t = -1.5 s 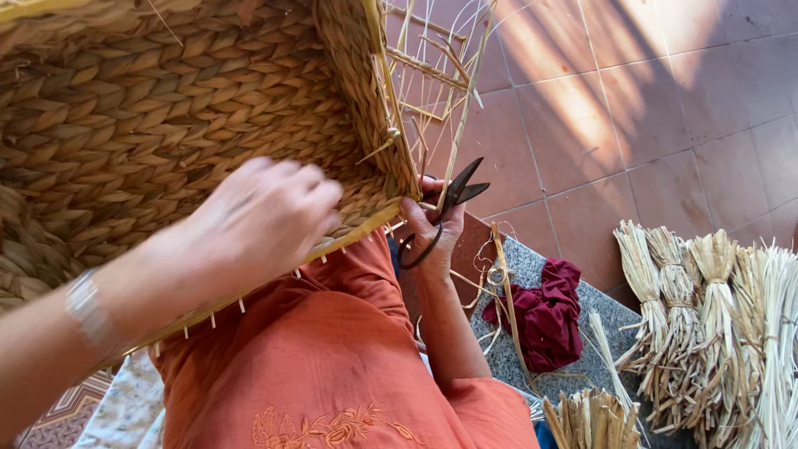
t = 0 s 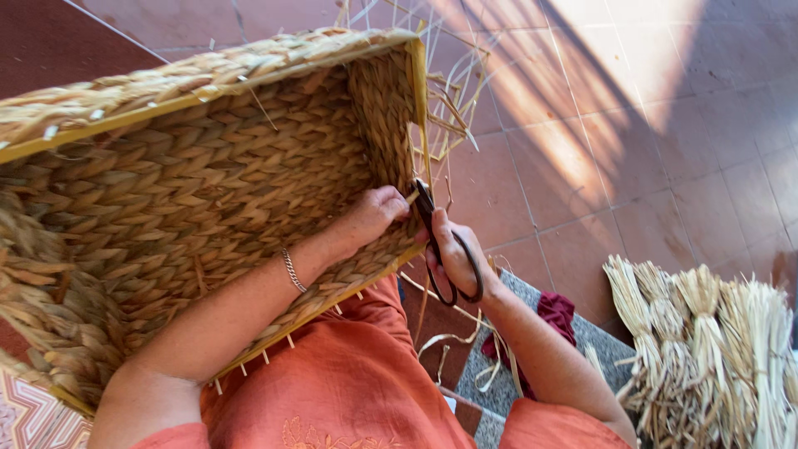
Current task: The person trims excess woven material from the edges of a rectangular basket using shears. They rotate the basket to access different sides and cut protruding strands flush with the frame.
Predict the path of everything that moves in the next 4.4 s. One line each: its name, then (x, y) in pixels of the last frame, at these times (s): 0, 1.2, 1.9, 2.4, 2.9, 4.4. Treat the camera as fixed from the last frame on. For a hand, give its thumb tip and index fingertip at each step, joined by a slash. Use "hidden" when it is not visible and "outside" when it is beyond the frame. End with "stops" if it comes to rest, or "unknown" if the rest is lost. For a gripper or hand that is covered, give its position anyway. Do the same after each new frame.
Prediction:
rectangular woven basket: (212, 193) (216, 204) (225, 199) (224, 198) (217, 204) (208, 212)
black metal shears: (440, 237) (449, 251) (491, 226) (455, 229) (452, 232) (447, 191)
left hand: (414, 197)/(417, 208) (397, 181)/(396, 183) (414, 193)/(414, 192) (422, 198)/(420, 200) (419, 193)/(413, 196) (408, 109)/(407, 115)
right hand: (442, 212)/(423, 243) (442, 234)/(424, 255) (459, 228)/(472, 206) (435, 238)/(442, 208) (434, 239)/(439, 210) (435, 155)/(423, 193)

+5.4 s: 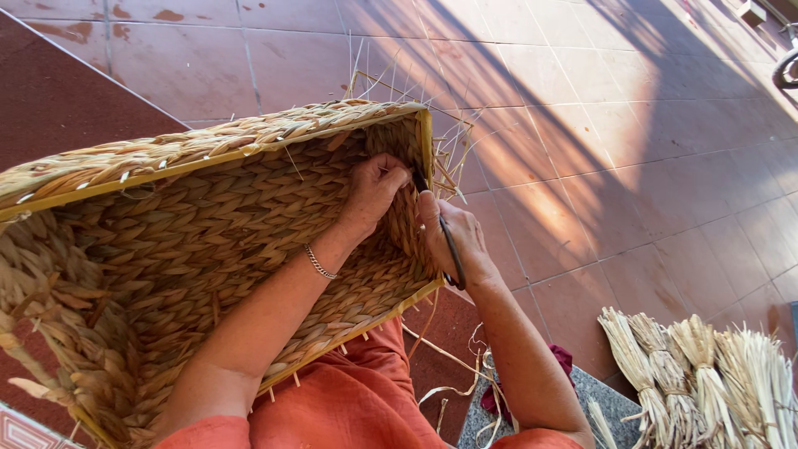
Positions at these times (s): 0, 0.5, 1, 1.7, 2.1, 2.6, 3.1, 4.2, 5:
black metal shears: (439, 227) (439, 225) (441, 228) (425, 205) (424, 172) (411, 158) (413, 165) (401, 159) (403, 215)
left hand: (411, 168)/(410, 173) (412, 166)/(413, 172) (415, 168)/(416, 173) (341, 150)/(358, 130) (352, 135)/(364, 131) (361, 140)/(367, 136) (364, 161)/(371, 151) (351, 135)/(361, 146) (361, 140)/(366, 136)
right hand: (427, 194)/(426, 219) (426, 192)/(427, 217) (428, 196)/(429, 218) (411, 219)/(423, 187) (396, 188)/(426, 169) (381, 172)/(420, 157) (392, 184)/(432, 170) (378, 158)/(418, 161) (380, 207)/(390, 213)

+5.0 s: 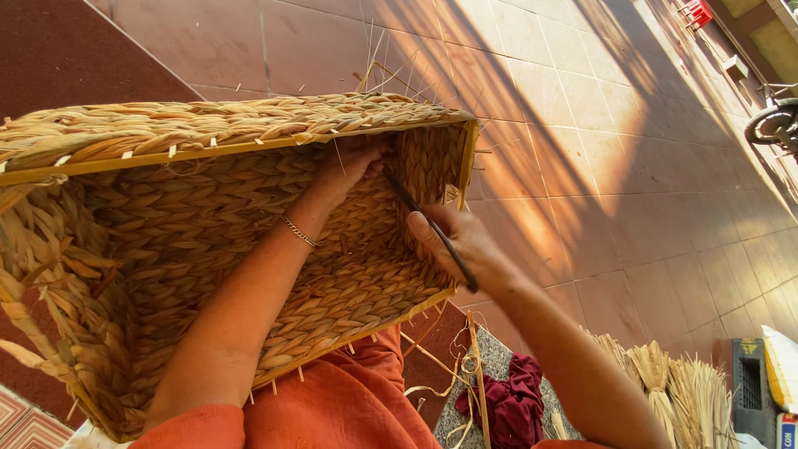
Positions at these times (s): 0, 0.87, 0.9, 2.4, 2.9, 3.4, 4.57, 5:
rectangular woven basket: (237, 249) (246, 248) (246, 247) (240, 234) (258, 233) (270, 197) (227, 208) (227, 196)
black metal shears: (426, 224) (425, 202) (426, 201) (415, 196) (395, 220) (418, 195) (401, 137) (394, 134)
left hand: (389, 141)/(394, 137) (412, 135)/(416, 118) (411, 136)/(418, 118) (378, 147)/(383, 137) (328, 194)/(339, 175) (357, 140)/(368, 132) (322, 141)/(329, 139) (270, 102)/(284, 102)
right hand: (408, 214)/(411, 219) (421, 180)/(410, 204) (420, 177)/(410, 205) (412, 188)/(396, 193) (394, 205)/(381, 222) (417, 194)/(400, 197) (369, 164)/(389, 137) (379, 163)/(394, 122)

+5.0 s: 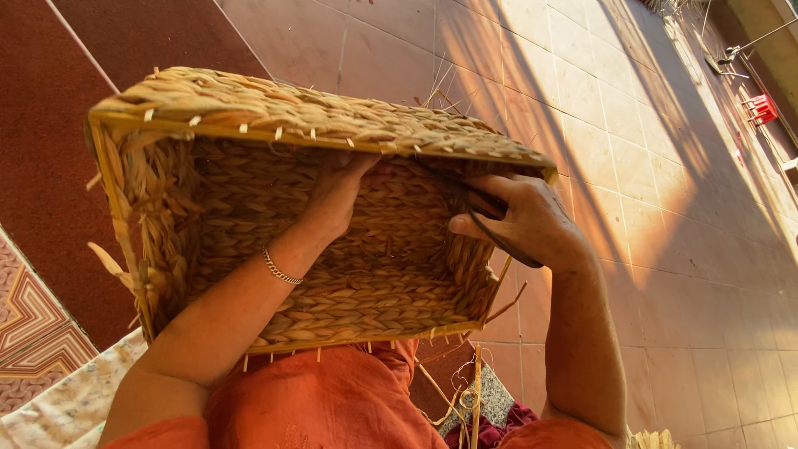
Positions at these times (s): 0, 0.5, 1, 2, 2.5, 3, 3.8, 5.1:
rectangular woven basket: (318, 218) (315, 210) (325, 215) (328, 208) (334, 207) stops
black metal shears: (471, 203) (444, 189) (429, 172) (415, 183) (389, 164) (387, 166) (383, 172) (388, 177)
left hand: (374, 153)/(383, 154) (375, 128)/(376, 132) (379, 134)/(386, 141) (304, 119)/(307, 115) (312, 130)/(321, 117) (317, 130)/(327, 118) (318, 144)/(320, 133) (320, 171)/(308, 180)
right hand: (454, 225)/(471, 192) (419, 201)/(440, 172) (402, 184)/(431, 163) (403, 204)/(403, 168) (359, 177)/(377, 149) (354, 183)/(373, 140) (353, 190)/(366, 152) (379, 193)/(380, 160)

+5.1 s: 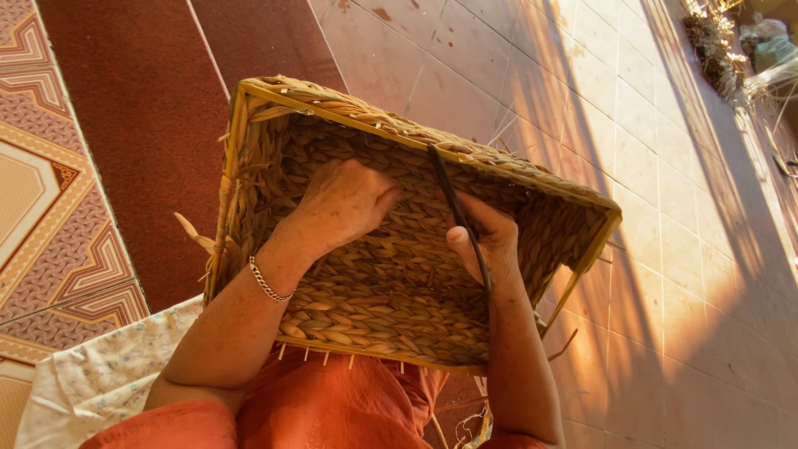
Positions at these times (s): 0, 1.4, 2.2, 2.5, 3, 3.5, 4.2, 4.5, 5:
rectangular woven basket: (399, 237) (393, 255) (190, 168) (176, 189) (174, 215) (182, 210) (185, 226) stops
black metal shears: (459, 215) (566, 372) (385, 158) (340, 183) (289, 213) (307, 231) (309, 254) (314, 262) (291, 244)
left hand: (397, 195)/(382, 201) (260, 191)/(270, 164) outside (19, 229)/(33, 253) (17, 282)/(13, 283) (253, 262)/(244, 241) (261, 255)/(252, 255) (262, 262)/(253, 262) (213, 255)/(208, 240)
right hand: (450, 229)/(452, 196) (562, 372)/(559, 358) (375, 157)/(377, 143) (330, 180)/(336, 162) (307, 229)/(294, 195) (314, 245)/(303, 216) (321, 272)/(301, 238) (323, 279)/(306, 245) (303, 257)/(285, 226)

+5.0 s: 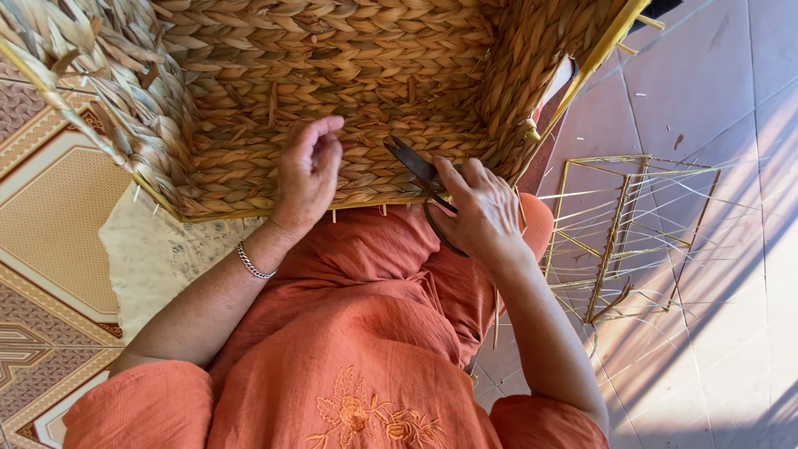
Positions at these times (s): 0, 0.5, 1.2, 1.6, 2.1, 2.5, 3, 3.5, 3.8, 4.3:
rectangular woven basket: (324, 87) (327, 86) (331, 91) (331, 91) (324, 83) (328, 83) (331, 83) (342, 76) (336, 74) (344, 78)
black metal shears: (430, 185) (416, 180) (410, 178) (411, 177) (368, 180) (359, 181) (355, 182) (356, 177) (354, 185) (308, 210)
left hand: (339, 138)/(342, 118) (373, 134)/(363, 137) (330, 121)/(327, 122) (346, 140)/(344, 137) (334, 137)/(331, 128) (337, 138)/(332, 129) (338, 132)/(332, 125) (258, 141)/(250, 122) (259, 182)/(255, 177) (261, 181)/(259, 176)
right hand: (432, 207)/(438, 159) (417, 203)/(421, 154) (408, 194)/(415, 155) (408, 195)/(417, 150) (368, 200)/(365, 153) (354, 198)/(358, 155) (347, 204)/(357, 155) (349, 195)/(357, 149) (347, 208)/(351, 153) (313, 234)/(302, 182)

